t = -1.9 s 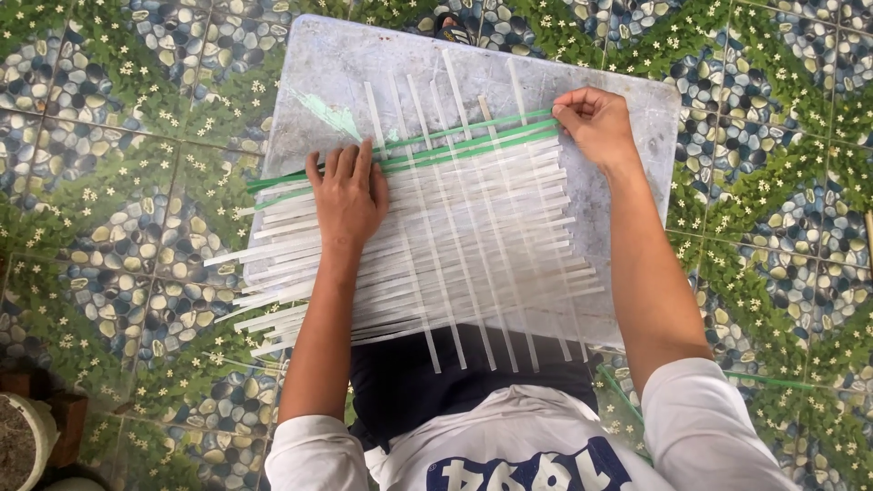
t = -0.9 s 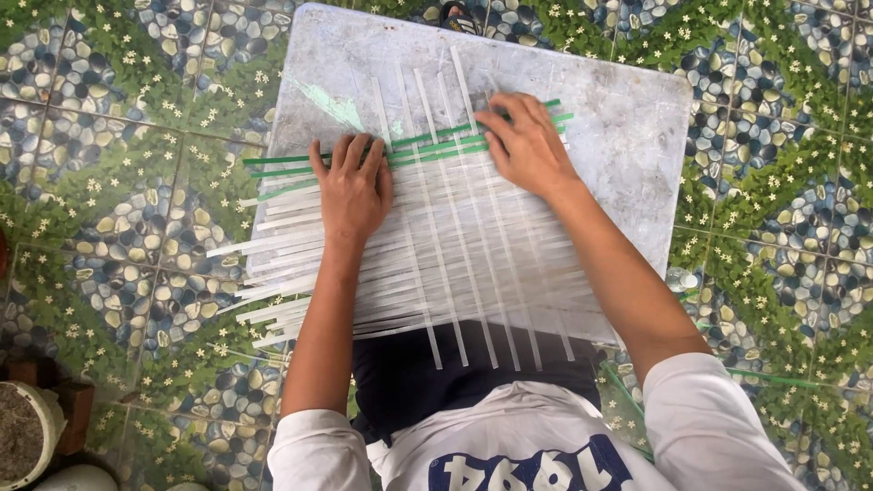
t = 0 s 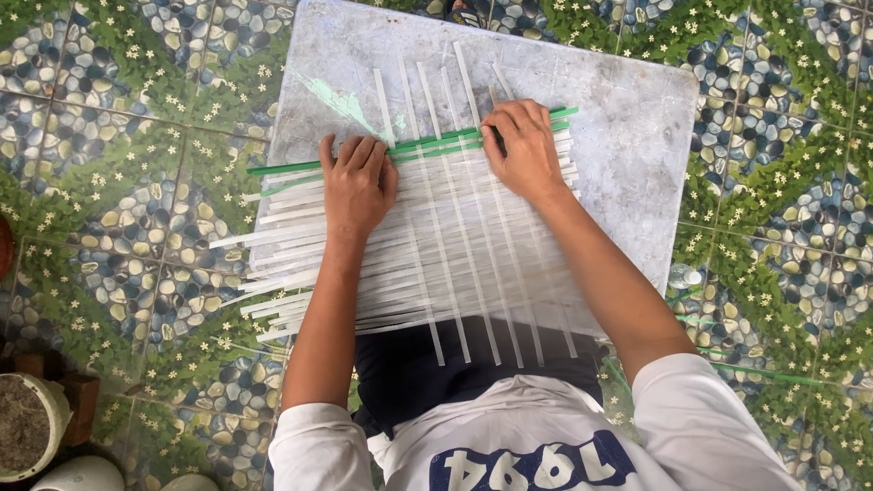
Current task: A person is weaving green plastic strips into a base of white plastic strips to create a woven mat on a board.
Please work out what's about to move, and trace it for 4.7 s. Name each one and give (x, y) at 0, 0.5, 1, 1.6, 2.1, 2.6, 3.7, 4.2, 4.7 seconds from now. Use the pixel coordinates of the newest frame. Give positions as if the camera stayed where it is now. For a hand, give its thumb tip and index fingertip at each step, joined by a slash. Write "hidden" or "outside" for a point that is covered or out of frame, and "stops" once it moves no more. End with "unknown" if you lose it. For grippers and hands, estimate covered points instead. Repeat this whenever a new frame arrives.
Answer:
woven mat of white and green plastic strips: (430, 230) (430, 230) (430, 230) (430, 230) (430, 230) (423, 228) (442, 226) (449, 217) (449, 217)
green plastic strip: (415, 142) (415, 143) (416, 143) (416, 145) (414, 145) (429, 137) (448, 137) stops
left hand: (386, 156)/(388, 145) (387, 157)/(389, 145) (384, 157)/(388, 143) (384, 157)/(390, 147) (380, 162)/(388, 145) (485, 251)/(488, 205) (454, 176)/(436, 130) (461, 172)/(443, 127) (465, 165)/(449, 123)
right hand: (482, 124)/(484, 126) (485, 125)/(486, 128) (486, 127)/(486, 130) (487, 128)/(485, 132) (489, 129)/(487, 132) (511, 132)/(509, 129) (511, 163)/(527, 121) (603, 109)/(606, 106) (638, 254)/(626, 244)

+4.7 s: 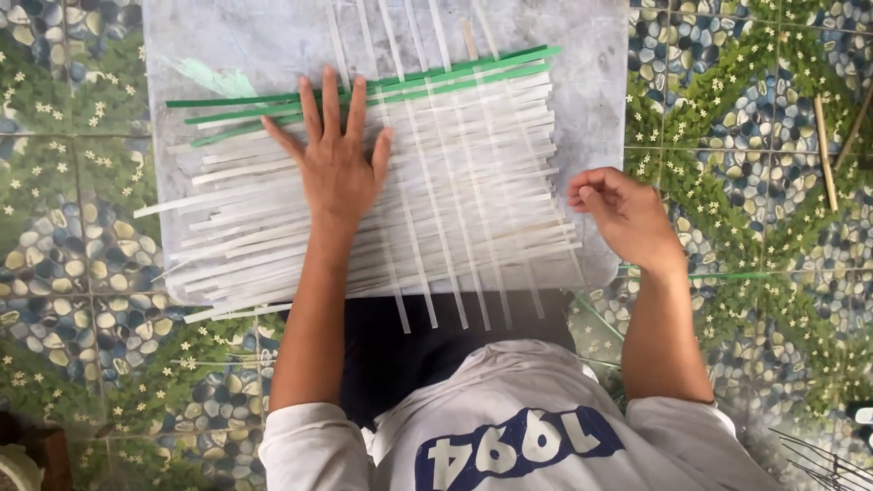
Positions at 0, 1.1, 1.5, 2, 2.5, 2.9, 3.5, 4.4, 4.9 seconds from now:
right hand: (585, 195)/(573, 187) (575, 202)/(573, 184) (563, 209)/(558, 198) (562, 203)/(553, 186) (563, 199)/(548, 186) (564, 197)/(556, 180) (565, 192)/(557, 178) (573, 277)/(577, 265) (572, 263)/(575, 260)

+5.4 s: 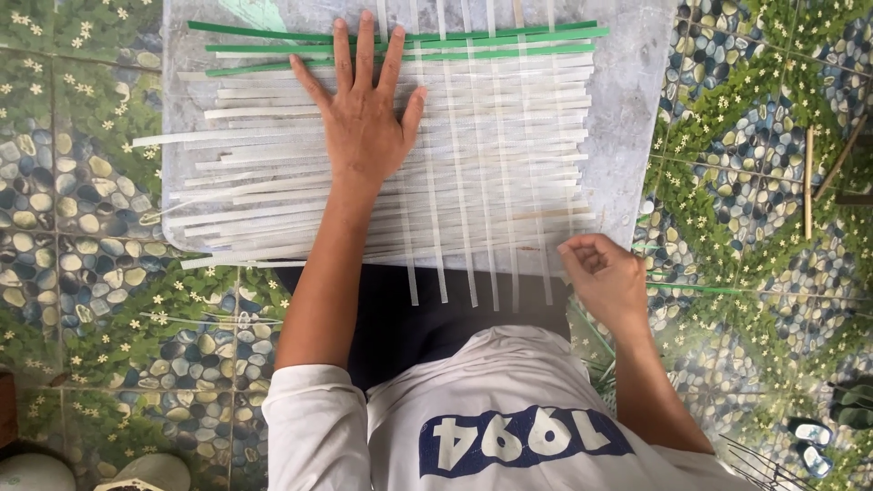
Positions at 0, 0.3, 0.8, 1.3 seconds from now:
right hand: (567, 252)/(569, 245) (595, 213)/(592, 193) (589, 207)/(588, 187) (603, 201)/(602, 185)

